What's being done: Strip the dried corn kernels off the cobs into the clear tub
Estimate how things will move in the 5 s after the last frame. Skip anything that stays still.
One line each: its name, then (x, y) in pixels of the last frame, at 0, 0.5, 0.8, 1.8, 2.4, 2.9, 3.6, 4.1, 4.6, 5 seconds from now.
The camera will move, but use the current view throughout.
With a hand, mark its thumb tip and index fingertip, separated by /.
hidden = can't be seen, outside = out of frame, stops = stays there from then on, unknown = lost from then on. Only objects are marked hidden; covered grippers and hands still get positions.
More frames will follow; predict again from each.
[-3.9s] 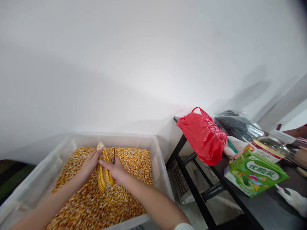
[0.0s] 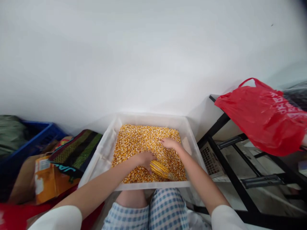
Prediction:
dried yellow corn cob: (161, 170) (156, 132) (155, 131) (156, 132) (157, 133) (156, 134) (156, 132) stops
left hand: (154, 171)/(157, 162) (153, 142)/(149, 138) (156, 142)/(152, 134) (158, 144)/(156, 135) (158, 145)/(156, 135) (156, 146)/(155, 136) (157, 144)/(156, 135) (156, 144)/(154, 137) stops
right hand: (160, 142)/(162, 145) (172, 121)/(167, 124) (162, 125)/(161, 121) (162, 125)/(159, 124) (162, 124)/(159, 125) (159, 126)/(158, 125) (159, 127)/(158, 125) (157, 127)/(158, 126) (160, 125)/(158, 126) (155, 131)/(156, 127)

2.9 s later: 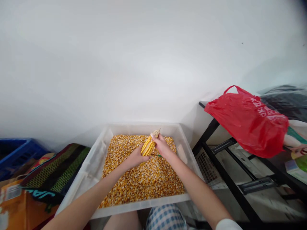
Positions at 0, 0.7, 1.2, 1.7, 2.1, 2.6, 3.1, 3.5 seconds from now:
right hand: (152, 135)/(152, 134) (153, 137)/(151, 134) (151, 137)/(151, 135) (154, 134)/(151, 135) (148, 141)/(149, 136) (151, 137)/(151, 134) (152, 136)/(150, 134) (153, 135)/(151, 135)

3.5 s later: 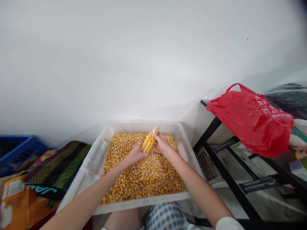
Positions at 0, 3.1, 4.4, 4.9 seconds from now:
left hand: (151, 153)/(149, 142) (148, 156)/(142, 145) (148, 152)/(143, 142) unknown

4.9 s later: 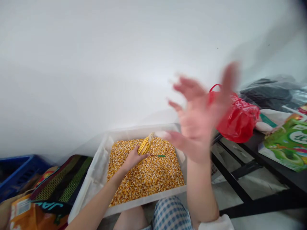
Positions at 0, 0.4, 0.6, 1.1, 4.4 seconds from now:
right hand: (172, 126)/(231, 69) (146, 137)/(149, 134) (147, 138)/(145, 141) (148, 138)/(146, 143) unknown

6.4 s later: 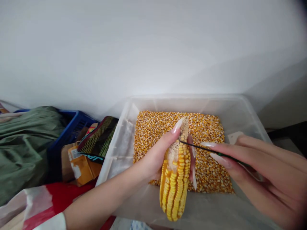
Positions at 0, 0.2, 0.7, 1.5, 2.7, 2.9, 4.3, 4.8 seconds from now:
green-handled screwdriver: (223, 155) (225, 156) (225, 158) (223, 150) (222, 150) (220, 149) hidden (216, 150)
left hand: (174, 128)/(191, 149) (174, 128)/(192, 150) (175, 128)/(192, 149) (175, 128)/(194, 146) (174, 127)/(198, 138) (175, 127)/(195, 141) unknown
right hand: (224, 163)/(208, 149) (227, 166)/(210, 153) (225, 169)/(209, 155) (224, 160)/(210, 148) (220, 160)/(208, 154) (218, 158)/(206, 153) unknown

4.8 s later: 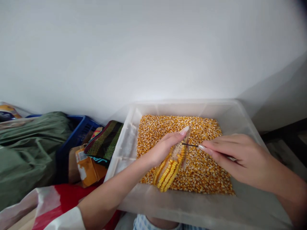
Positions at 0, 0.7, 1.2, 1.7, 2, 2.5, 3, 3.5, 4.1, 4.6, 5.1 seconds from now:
dried yellow corn cob: hidden (168, 159) (168, 158) (168, 158) (167, 159) (168, 158) (165, 154) (163, 155) (164, 157) (168, 162) (169, 161)
green-handled screwdriver: (213, 150) (210, 144) (209, 144) (204, 145) (201, 145) (203, 142) (199, 142) (198, 141) (200, 140) (200, 136) (201, 128)
right hand: (210, 155)/(202, 153) (207, 148)/(197, 144) (208, 150)/(198, 147) (207, 153)/(199, 152) (201, 148)/(191, 144) (201, 145)/(192, 139) (197, 145)/(188, 139) (196, 144)/(188, 137) (197, 142)/(192, 136) (205, 133)/(197, 135) (198, 126)/(194, 131)

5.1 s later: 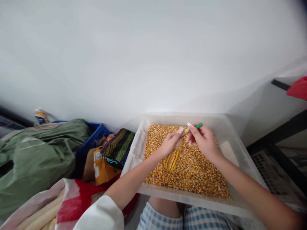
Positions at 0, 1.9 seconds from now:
dried yellow corn cob: (173, 153) (173, 145)
left hand: (182, 132)/(185, 141) (177, 127)/(179, 136)

